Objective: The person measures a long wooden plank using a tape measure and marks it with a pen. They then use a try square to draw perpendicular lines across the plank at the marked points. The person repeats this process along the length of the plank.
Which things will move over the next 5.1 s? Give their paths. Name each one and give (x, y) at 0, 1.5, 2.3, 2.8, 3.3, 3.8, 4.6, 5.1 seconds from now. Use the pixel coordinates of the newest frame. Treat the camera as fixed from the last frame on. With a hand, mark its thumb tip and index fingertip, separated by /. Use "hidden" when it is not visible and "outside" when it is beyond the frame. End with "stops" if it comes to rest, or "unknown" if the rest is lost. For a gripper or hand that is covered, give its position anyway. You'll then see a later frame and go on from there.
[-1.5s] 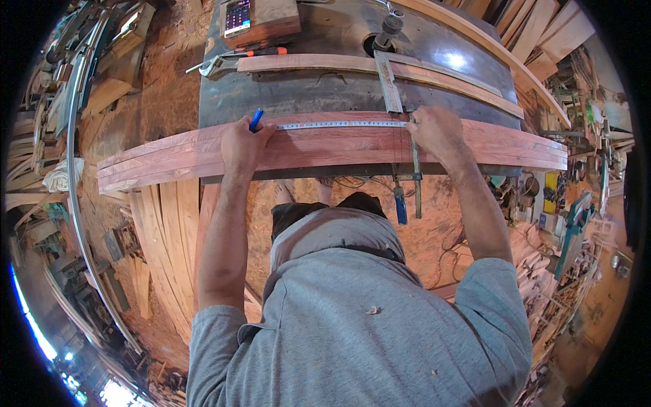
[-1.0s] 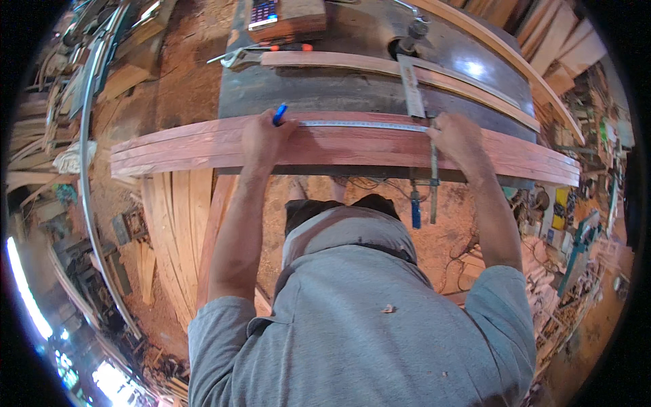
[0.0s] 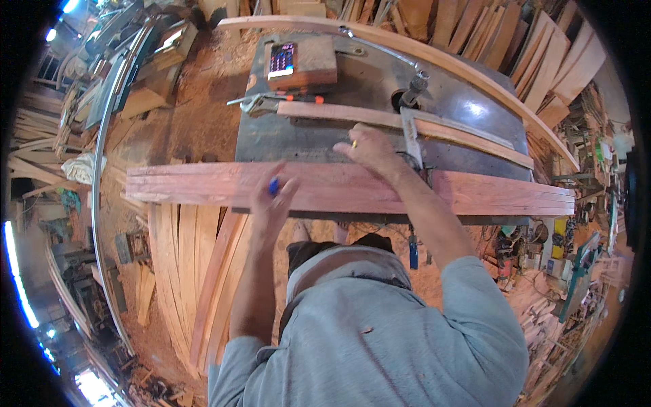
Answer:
blue pen: (274, 187) (185, 331) (195, 239) (186, 241) (182, 236) (183, 231) (186, 223) (184, 222)
metal try square: (411, 135) (224, 289) (203, 191) (195, 198) (192, 197) (193, 196) (199, 191) (200, 191)
left hand: (293, 181)/(283, 163) (191, 306)/(157, 304) (196, 233)/(193, 226) (191, 233)/(192, 228) (188, 229)/(190, 225) (187, 223)/(190, 221) (187, 217)/(188, 214) (185, 216)/(188, 213)
right hand: (338, 147)/(354, 141) (267, 335)/(250, 295) (219, 156)/(224, 156) (205, 165)/(220, 165) (202, 169)/(218, 170) (201, 166)/(218, 169) (211, 160)/(222, 162) (215, 160)/(225, 161)

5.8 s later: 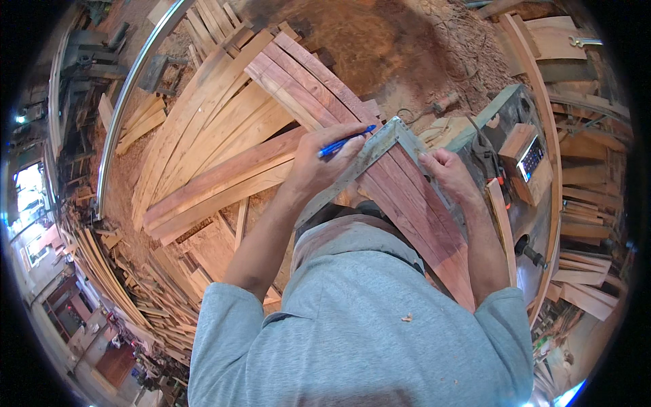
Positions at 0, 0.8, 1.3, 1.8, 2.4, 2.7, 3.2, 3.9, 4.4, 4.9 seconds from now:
blue pen: (344, 141) (364, 126) (356, 128) (314, 170) (338, 197) (336, 194) (336, 193) (332, 162) (369, 150) (373, 147)
metal try square: (371, 151) (372, 152) (371, 152) (363, 157) (381, 171) (378, 169) (378, 169) (377, 167) (381, 165) (383, 163)
left hand: (363, 141)/(365, 127) (376, 130)/(378, 123) (372, 132)/(375, 124) (318, 170)/(316, 168) (350, 194)/(351, 181) (348, 192)/(349, 180) (349, 192)/(350, 180) (353, 154)/(355, 152) (387, 151)/(391, 142) (387, 151)/(388, 141)
right hand: (420, 158)/(423, 166) (420, 157)/(423, 166) (421, 155)/(425, 167) (421, 156)/(424, 165) (434, 171)/(437, 179) (432, 169)/(439, 180) (431, 169)/(437, 182) (431, 170)/(433, 181) stops

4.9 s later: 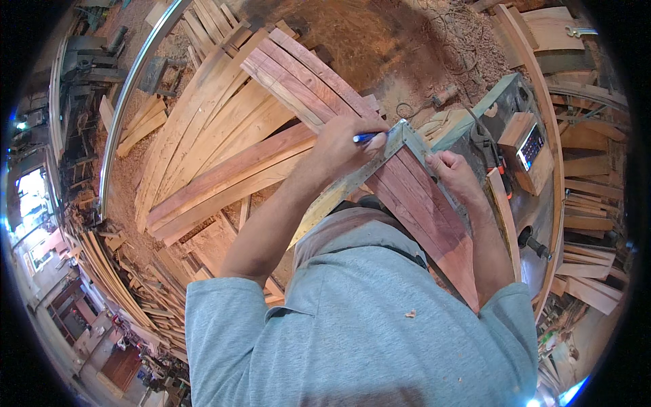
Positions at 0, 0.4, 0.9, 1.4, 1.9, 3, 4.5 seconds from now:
blue pen: (368, 136) (299, 187) (363, 231) (392, 239) (388, 240) (422, 208) (386, 239)
metal try square: (380, 155) (368, 157) (413, 197) (429, 211) (427, 211) (438, 194) (427, 211)
left hand: (382, 139)/(383, 130) (320, 184)/(321, 175) (378, 229)/(382, 217) (404, 235)/(402, 224) (401, 235)/(401, 227) (436, 209)/(437, 197) (401, 237)/(402, 227)
right hand: (428, 159)/(430, 169) (424, 156)/(430, 168) (460, 196)/(461, 202) (469, 212)/(471, 220) stops

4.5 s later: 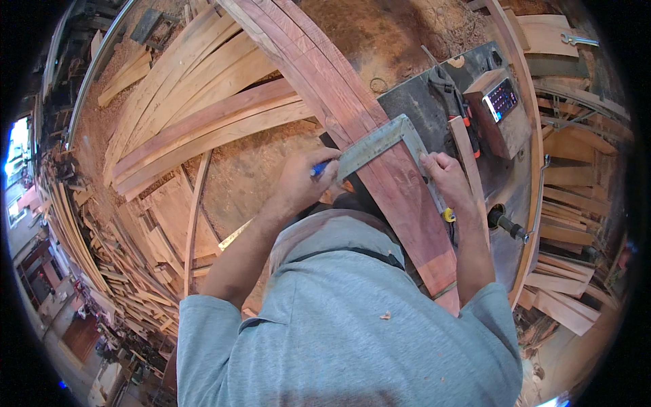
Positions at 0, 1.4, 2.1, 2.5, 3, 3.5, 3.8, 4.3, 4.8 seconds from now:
blue pen: (319, 168) (315, 191) (335, 162) (380, 136) (301, 183) (355, 238) (372, 245) (374, 237) (372, 237)
metal try square: (372, 146) (378, 161) (376, 155) (389, 154) (370, 151) (407, 213) (413, 220) stops
left hand: (336, 167)/(340, 157) (344, 174)/(344, 161) (351, 166)/(356, 159) (393, 140)/(394, 131) (321, 182)/(325, 174) (365, 241)/(373, 230) (382, 244)/(385, 233) (386, 238)/(386, 229) (385, 238)/(387, 230)
right hand: (421, 158)/(425, 172) (427, 171)/(427, 182) (425, 168)/(425, 179) (426, 168)/(428, 180) (423, 161)/(423, 169) (455, 212)/(453, 214) (453, 223)/(453, 224) (452, 226)/(451, 229) (452, 225)/(450, 230)

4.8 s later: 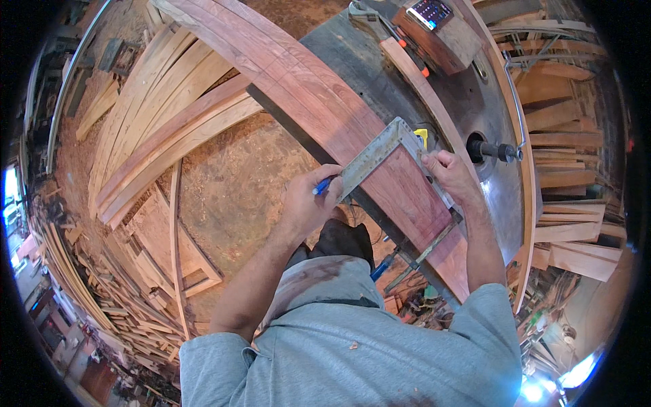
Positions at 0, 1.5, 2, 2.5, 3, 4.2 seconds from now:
blue pen: (322, 185) (356, 132) (302, 176) (329, 202) (319, 191) (313, 184)
metal try square: (371, 155) (364, 159) (357, 163) (378, 168) (374, 160) (364, 144)
left hand: (337, 182)/(340, 174) (374, 132)/(378, 123) (318, 180)/(316, 174) (344, 197)/(347, 187) (345, 203)/(349, 191) (338, 181)/(332, 170)
right hand: (423, 159)/(424, 168) (420, 157)/(422, 170) (420, 157)/(419, 169) (432, 170)/(433, 178) (436, 156)/(434, 161) (359, 90)/(368, 87)

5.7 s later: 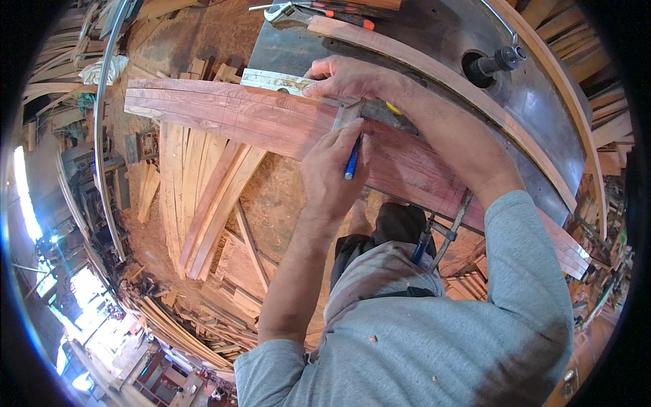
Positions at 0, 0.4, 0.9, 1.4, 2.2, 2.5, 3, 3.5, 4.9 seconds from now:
yellow tape measure: (394, 108) (394, 108) (394, 108) (394, 108) (498, 106) (512, 283) (498, 311) (512, 315) (584, 262)
blue pen: (353, 159) (346, 191) (357, 154) (289, 231) (275, 201) (299, 239) (425, 202) (352, 178) (561, 224)
metal try square: (348, 114) (342, 129) (351, 112) (340, 142) (328, 98) (326, 103) (288, 118) stops
left hand: (366, 141)/(361, 122) (358, 168)/(355, 155) (368, 137)/(365, 118) (308, 204)/(305, 191) (283, 184)/(278, 166) (320, 227)/(324, 216) (423, 212)/(406, 204) (364, 181)/(359, 185) (560, 231)/(556, 228)
right hand: (305, 96)/(303, 89) (305, 96)/(303, 89) (306, 94)/(305, 87) (303, 90)/(305, 85) (483, 91)/(474, 75) (522, 244)/(510, 224) (496, 298)/(494, 278) (509, 304)/(502, 292) (584, 261)/(584, 258)

